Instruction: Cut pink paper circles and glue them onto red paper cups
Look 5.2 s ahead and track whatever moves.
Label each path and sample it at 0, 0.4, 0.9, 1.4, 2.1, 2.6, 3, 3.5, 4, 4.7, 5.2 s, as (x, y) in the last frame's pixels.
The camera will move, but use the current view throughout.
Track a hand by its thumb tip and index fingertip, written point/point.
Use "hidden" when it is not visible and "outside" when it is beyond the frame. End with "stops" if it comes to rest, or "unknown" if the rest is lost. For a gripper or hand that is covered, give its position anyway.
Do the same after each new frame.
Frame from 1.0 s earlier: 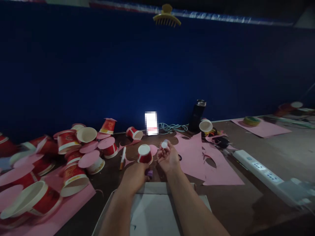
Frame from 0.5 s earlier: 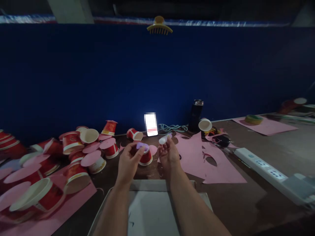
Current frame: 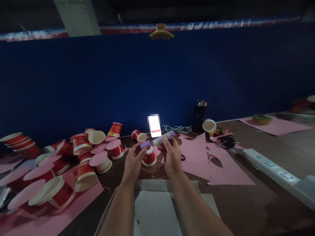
purple and white glue stick: (164, 138) (163, 139) (163, 138) (162, 139) (159, 140) (160, 141) (179, 142) (182, 144) (187, 136) stops
purple glue stick cap: (145, 145) (148, 146) (148, 146) (148, 146) (146, 147) (146, 146) (175, 138) (177, 140) (181, 134) stops
red paper cup: (149, 157) (149, 157) (149, 157) (149, 157) (149, 157) (149, 157) (149, 157) (149, 155) (146, 153) (141, 152) (142, 152)
left hand: (146, 148)/(144, 142) (148, 149)/(146, 142) (149, 149)/(147, 142) (150, 150)/(147, 143) (148, 151)/(146, 144) (147, 149)/(144, 141) (132, 146)/(133, 147) (154, 160)/(146, 148) (150, 156)/(143, 149) (146, 156)/(136, 151) (147, 156)/(137, 151)
right hand: (165, 137)/(165, 137) (164, 138)/(164, 137) (163, 138)/(163, 138) (163, 138)/(163, 137) (158, 140)/(157, 140) (157, 140)/(156, 141) (185, 143)/(185, 144) (185, 142)/(181, 143) (160, 150)/(159, 150) (164, 150)/(164, 149) (153, 151)/(161, 148)

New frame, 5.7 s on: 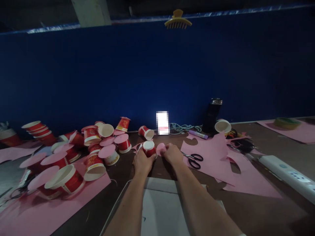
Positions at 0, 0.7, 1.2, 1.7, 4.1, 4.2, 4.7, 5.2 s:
red paper cup: (150, 149) (151, 149) (152, 150) (157, 151) (161, 157) stops
pink paper circle: (161, 149) (163, 149) (164, 148) (173, 136) (159, 146) (159, 146) (160, 144) (159, 139)
left hand: (155, 154)/(145, 146) (156, 154)/(147, 147) (157, 155)/(149, 147) (162, 157)/(154, 147) unknown
right hand: (163, 151)/(166, 148) (164, 146)/(169, 144) (166, 146)/(170, 140) (176, 137)/(178, 136) (163, 141)/(165, 138) (163, 141)/(166, 138) (163, 138)/(166, 134) (164, 135)/(166, 132)

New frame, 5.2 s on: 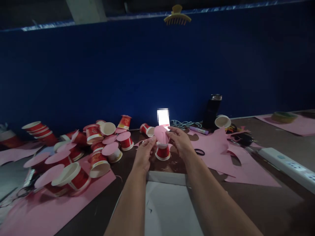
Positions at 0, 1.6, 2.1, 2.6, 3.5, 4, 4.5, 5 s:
pink paper circle: (162, 134) (162, 142) stops
left hand: (156, 138)/(155, 144) (157, 140)/(156, 144) (158, 140)/(156, 146) (158, 140)/(156, 146) (160, 144)/(156, 146) stops
right hand: (167, 131)/(168, 128) (167, 138)/(170, 143) (166, 138)/(171, 145) (165, 140)/(170, 146) (165, 140)/(171, 146) (164, 145)/(171, 150) (164, 143)/(170, 149) (165, 138)/(171, 146)

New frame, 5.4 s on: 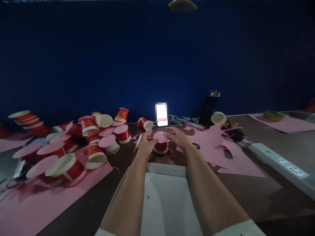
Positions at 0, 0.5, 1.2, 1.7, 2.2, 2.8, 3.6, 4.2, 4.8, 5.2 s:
left hand: (158, 138)/(152, 130) (157, 139)/(159, 132) (158, 139)/(159, 133) (157, 140)/(159, 133) (158, 139)/(158, 132) (157, 139)/(158, 132) (158, 139)/(158, 132) (159, 140)/(157, 132) (159, 140)/(158, 132) (155, 133)/(154, 129)
right hand: (165, 133)/(165, 130) (164, 134)/(158, 132) (161, 132)/(159, 134) (162, 132)/(158, 132) (163, 132)/(159, 132) (163, 132)/(159, 132) (161, 136)/(158, 131) (161, 140)/(159, 130) (161, 140)/(159, 130) unknown

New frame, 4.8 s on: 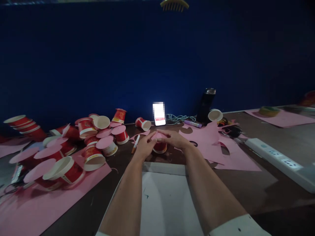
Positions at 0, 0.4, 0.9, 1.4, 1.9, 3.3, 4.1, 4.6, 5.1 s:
left hand: (156, 139)/(155, 132) (152, 133)/(151, 128) (151, 135)/(148, 131) (151, 136)/(148, 130) (152, 133)/(155, 130) (154, 134)/(156, 131) (155, 134)/(157, 131) (153, 136)/(151, 127) (154, 135)/(154, 128)

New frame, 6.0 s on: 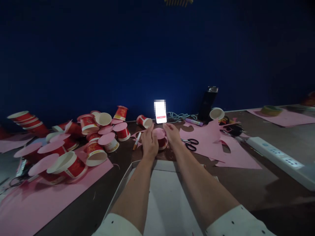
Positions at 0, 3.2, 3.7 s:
right hand: (164, 124)/(162, 125) (160, 130)/(159, 131) (159, 130)/(158, 130)

